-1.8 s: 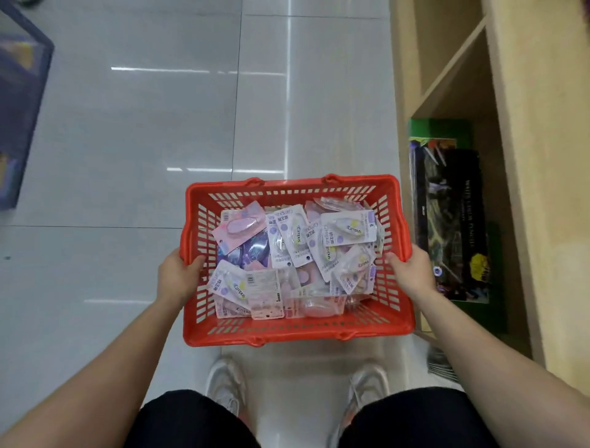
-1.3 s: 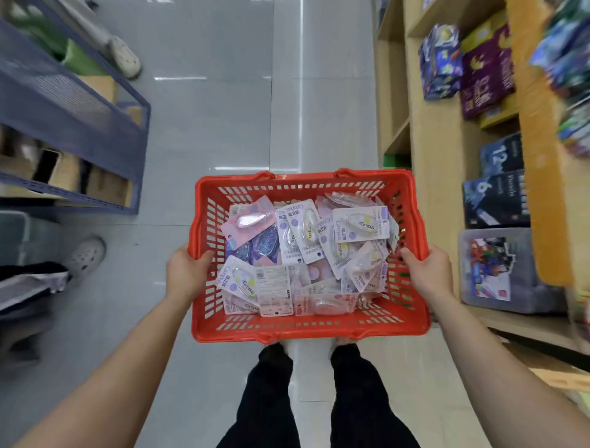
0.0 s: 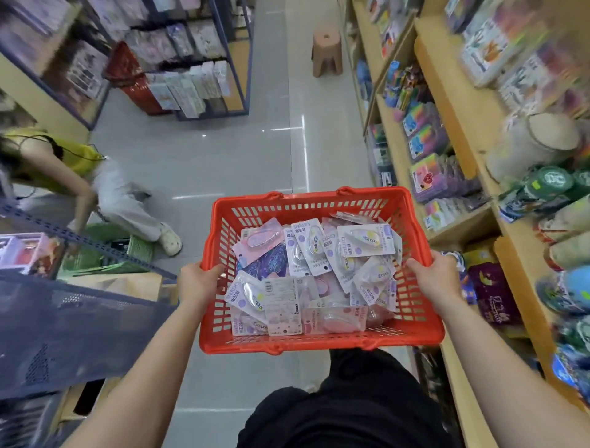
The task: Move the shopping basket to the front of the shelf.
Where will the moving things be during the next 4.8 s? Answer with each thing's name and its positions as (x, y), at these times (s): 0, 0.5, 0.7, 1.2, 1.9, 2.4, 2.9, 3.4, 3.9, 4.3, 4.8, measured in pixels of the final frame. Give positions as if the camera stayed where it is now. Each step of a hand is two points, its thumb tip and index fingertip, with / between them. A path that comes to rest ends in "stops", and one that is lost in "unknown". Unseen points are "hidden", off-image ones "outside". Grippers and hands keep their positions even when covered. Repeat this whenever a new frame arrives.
red shopping basket: (318, 272) (327, 125) (320, 89) (311, 11) outside outside outside outside outside outside outside
left hand: (221, 264)/(219, 266) (250, 122)/(249, 125) (253, 91)/(252, 95) (256, 17)/(255, 21) outside outside outside outside outside outside (267, 16)/(269, 19)
right hand: (410, 258)/(412, 260) (392, 113)/(395, 116) (379, 75)/(382, 77) (361, 0)/(362, 3) outside outside outside outside outside outside outside

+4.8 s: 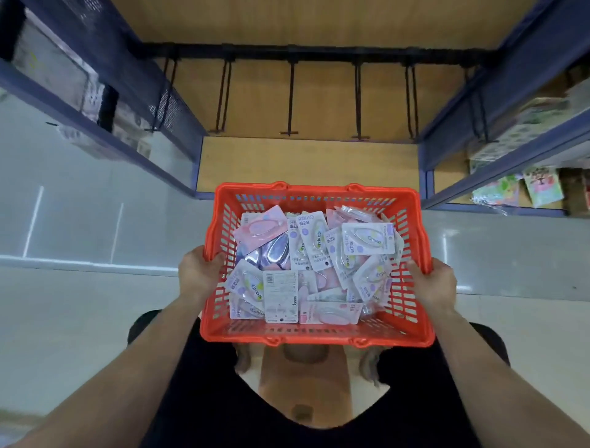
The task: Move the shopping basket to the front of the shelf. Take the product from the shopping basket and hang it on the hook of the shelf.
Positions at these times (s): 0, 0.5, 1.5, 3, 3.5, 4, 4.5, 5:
red shopping basket: (317, 266) (313, 253) (315, 238) stops
white correction tape pack: hidden hidden (291, 262) (304, 247) (307, 242) (308, 253) (287, 239) (233, 203)
left hand: (221, 254)/(219, 257) (250, 249)/(246, 252) (290, 247)/(283, 243) (306, 241)/(294, 228) (307, 236)/(291, 222) (305, 255)/(303, 236) (295, 241)/(287, 214) (219, 206)/(212, 193)
right hand: (412, 260)/(415, 269) (374, 256)/(375, 260) (295, 267)/(298, 248) (308, 247)/(311, 240) (307, 251)/(314, 237) (318, 240)/(330, 216) (298, 238)/(302, 223) (241, 206)/(248, 197)

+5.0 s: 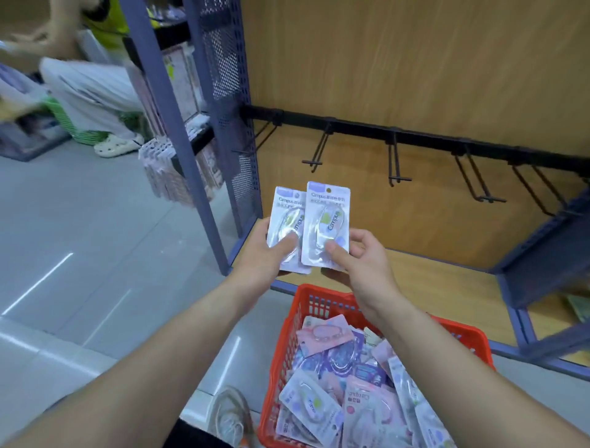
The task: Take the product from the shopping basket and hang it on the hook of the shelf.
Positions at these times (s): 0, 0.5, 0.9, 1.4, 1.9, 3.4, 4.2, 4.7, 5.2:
white correction tape pack: (326, 225) (261, 187) (257, 182) (266, 166) (266, 166) (266, 166) (266, 166) (266, 166) hidden
white correction tape pack: (289, 229) (213, 210) (213, 208) (219, 209) (247, 193) (264, 172) (264, 172) (264, 172) hidden
white correction tape pack: hidden hidden (199, 196) (203, 198) (211, 208) (240, 181) (253, 173) stops
white correction tape pack: (446, 378) (446, 378) (446, 378) (446, 378) (446, 378) (446, 378) (446, 378) (446, 378) (435, 372)
left hand: (298, 233)/(291, 219) (216, 213)/(203, 204) (214, 210)/(202, 204) (218, 214)/(202, 204) (203, 207)/(196, 200) (229, 181)/(231, 170) (242, 188)/(227, 175) (348, 344)/(342, 317) (424, 374)/(402, 349)
right hand: (326, 244)/(335, 237) (257, 198)/(267, 190) (251, 192)/(261, 186) (257, 190)/(273, 183) (246, 192)/(255, 184) (288, 212)/(295, 209) (300, 241)/(308, 230) (420, 349)/(430, 332) (437, 388)/(445, 359)

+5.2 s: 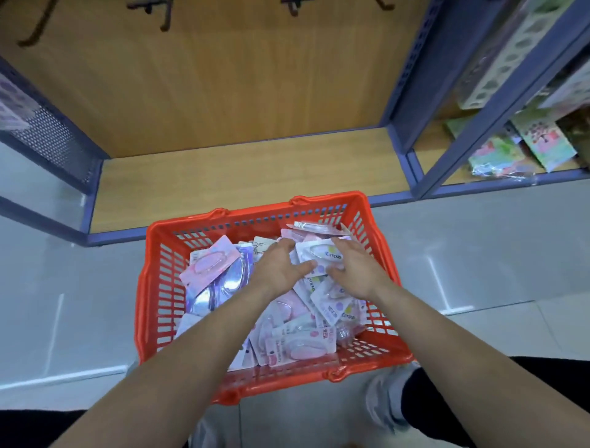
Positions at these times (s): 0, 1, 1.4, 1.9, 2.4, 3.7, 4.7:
white correction tape pack: (334, 298) (334, 298) (335, 309) (290, 276) (283, 297) (158, 236) outside
white correction tape pack: (320, 256) (275, 282) (261, 291) (232, 262) (210, 265) (144, 235) outside
left hand: (314, 261)/(294, 244) (273, 277)/(264, 258) (257, 290)/(250, 273) (231, 270)/(236, 248) (221, 280)/(218, 247) (161, 248)/(154, 225) outside
right hand: (329, 268)/(335, 236) (318, 278)/(323, 257) (338, 306)/(331, 286) (293, 256)/(282, 240) (285, 262)/(264, 243) (208, 212)/(227, 179) outside

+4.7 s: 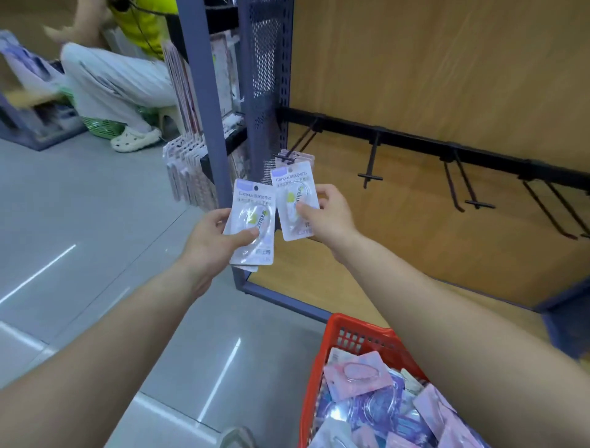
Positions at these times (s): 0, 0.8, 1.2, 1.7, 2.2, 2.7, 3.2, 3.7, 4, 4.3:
white correction tape pack: (296, 200) (287, 174) (287, 174) hidden hidden hidden hidden hidden hidden hidden
white correction tape pack: (252, 223) (251, 213) (276, 204) (291, 192) (304, 187) (304, 187) (304, 187) (304, 187) hidden hidden
white correction tape pack: (245, 267) (237, 251) (242, 218) (247, 219) (270, 192) (276, 187) (289, 189) stops
left hand: (261, 234)/(248, 216) (256, 224)/(238, 207) (248, 214)/(240, 204) (246, 218)/(238, 206) (265, 192)/(261, 179) (269, 182)/(270, 169) (287, 192)/(266, 175) (365, 390)/(354, 363) (399, 412)/(381, 375) (427, 442)/(417, 428)
right hand: (299, 202)/(305, 192) (291, 202)/(297, 203) (280, 205)/(285, 208) (291, 188)/(300, 192) (321, 215)/(334, 209) (319, 233)/(331, 228) (328, 252)/(340, 247) (437, 382)/(448, 376) (479, 440)/(482, 422) outside

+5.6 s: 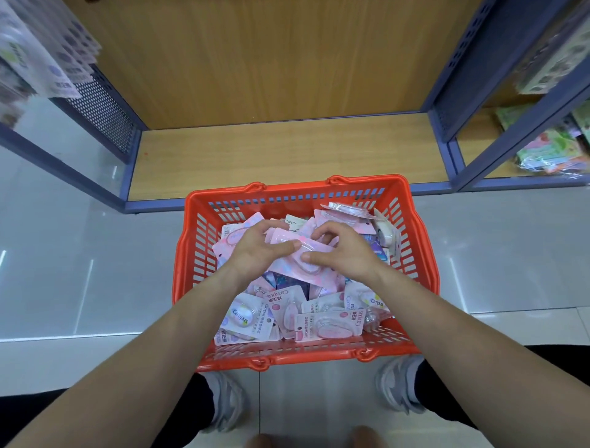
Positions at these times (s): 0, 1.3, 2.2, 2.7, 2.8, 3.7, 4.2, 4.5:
bunch of pink correction tape packs: (301, 258) (275, 240) (288, 245) (287, 245) (286, 245) (221, 213) (185, 188) (147, 175)
pink correction tape pack: (346, 222) (346, 222) (335, 224) (322, 244) (322, 244) (329, 225) (292, 180) (250, 169)
left hand: (300, 237)/(291, 228) (274, 247)/(265, 225) (290, 246)/(274, 227) (288, 245)/(274, 231) (288, 245)/(272, 231) (237, 211)/(203, 181) (184, 181)/(160, 156) (165, 167)/(138, 144)
right hand: (301, 256)/(311, 241) (327, 259)/(347, 249) (345, 228)/(348, 224) (325, 248)/(334, 244) (322, 246)/(336, 234) (337, 238)/(335, 201) (269, 149)/(272, 143) (192, 193)/(212, 148)

